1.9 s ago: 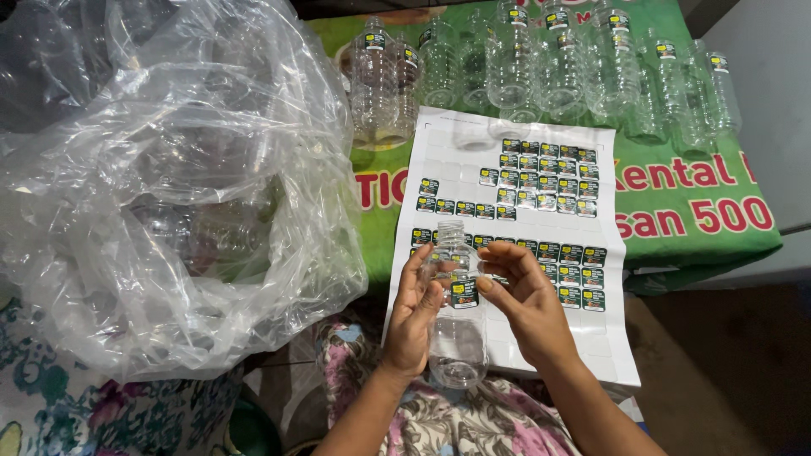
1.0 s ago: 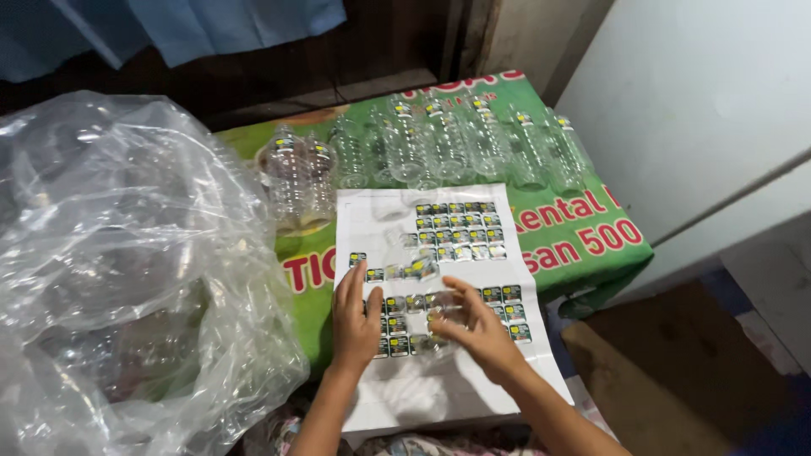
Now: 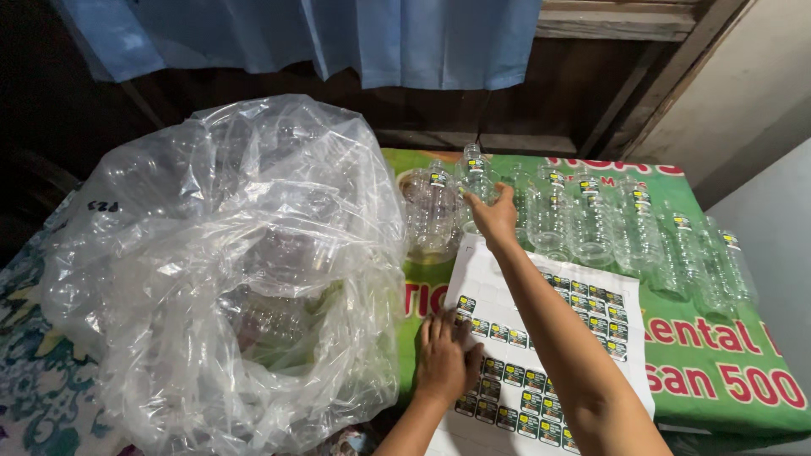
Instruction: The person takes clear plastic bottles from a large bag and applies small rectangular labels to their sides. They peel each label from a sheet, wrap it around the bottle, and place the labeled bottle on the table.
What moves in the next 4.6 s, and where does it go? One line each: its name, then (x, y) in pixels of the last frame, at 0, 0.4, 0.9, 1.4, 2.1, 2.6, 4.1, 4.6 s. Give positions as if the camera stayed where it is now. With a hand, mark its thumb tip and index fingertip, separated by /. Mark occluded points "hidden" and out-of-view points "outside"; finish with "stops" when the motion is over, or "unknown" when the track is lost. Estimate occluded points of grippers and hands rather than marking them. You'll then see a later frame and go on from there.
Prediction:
clear plastic bottle: hidden hidden hidden (273, 321) (266, 393) (428, 361) (445, 335) (445, 337)
left hand: (478, 346)/(464, 319) (477, 349)/(464, 323) (461, 366)/(452, 342) (323, 322)/(303, 304) (287, 389)/(263, 369) (430, 372)/(404, 311) (439, 319)/(447, 304) (442, 320)/(445, 304)
right hand: (466, 197)/(499, 186) (469, 199)/(497, 192) (416, 321)/(417, 306) (332, 341)/(327, 322) (362, 409)/(374, 340) (439, 413)/(445, 352) (472, 312)/(476, 291) (468, 311)/(469, 293)

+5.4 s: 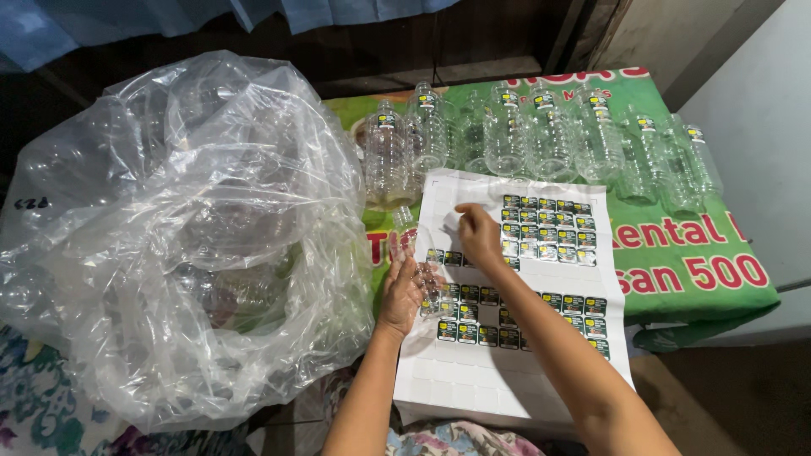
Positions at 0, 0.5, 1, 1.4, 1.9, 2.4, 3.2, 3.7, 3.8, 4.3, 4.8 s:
clear plastic bottle: (417, 277) (428, 288) (440, 304) (450, 312) (454, 312) (463, 319) (459, 339) stops
small black and yellow label: (450, 250) (460, 259) (457, 274) (472, 281) (510, 258) (504, 242) (476, 333) stops
left hand: (409, 261)/(416, 244) (402, 281)/(435, 260) (415, 301)/(446, 274) (434, 317)/(462, 284) (448, 309)/(438, 268) (461, 319)/(445, 274) (456, 328)/(441, 278) (447, 318)/(442, 279) (448, 317)/(443, 279) (450, 319)/(443, 280) (457, 324)/(444, 279)
right hand: (462, 225)/(456, 212) (471, 264)/(468, 253) (477, 287)/(475, 271) (484, 286)/(485, 273) (514, 295)/(532, 264) (474, 314)/(516, 249) (491, 333)/(495, 311) stops

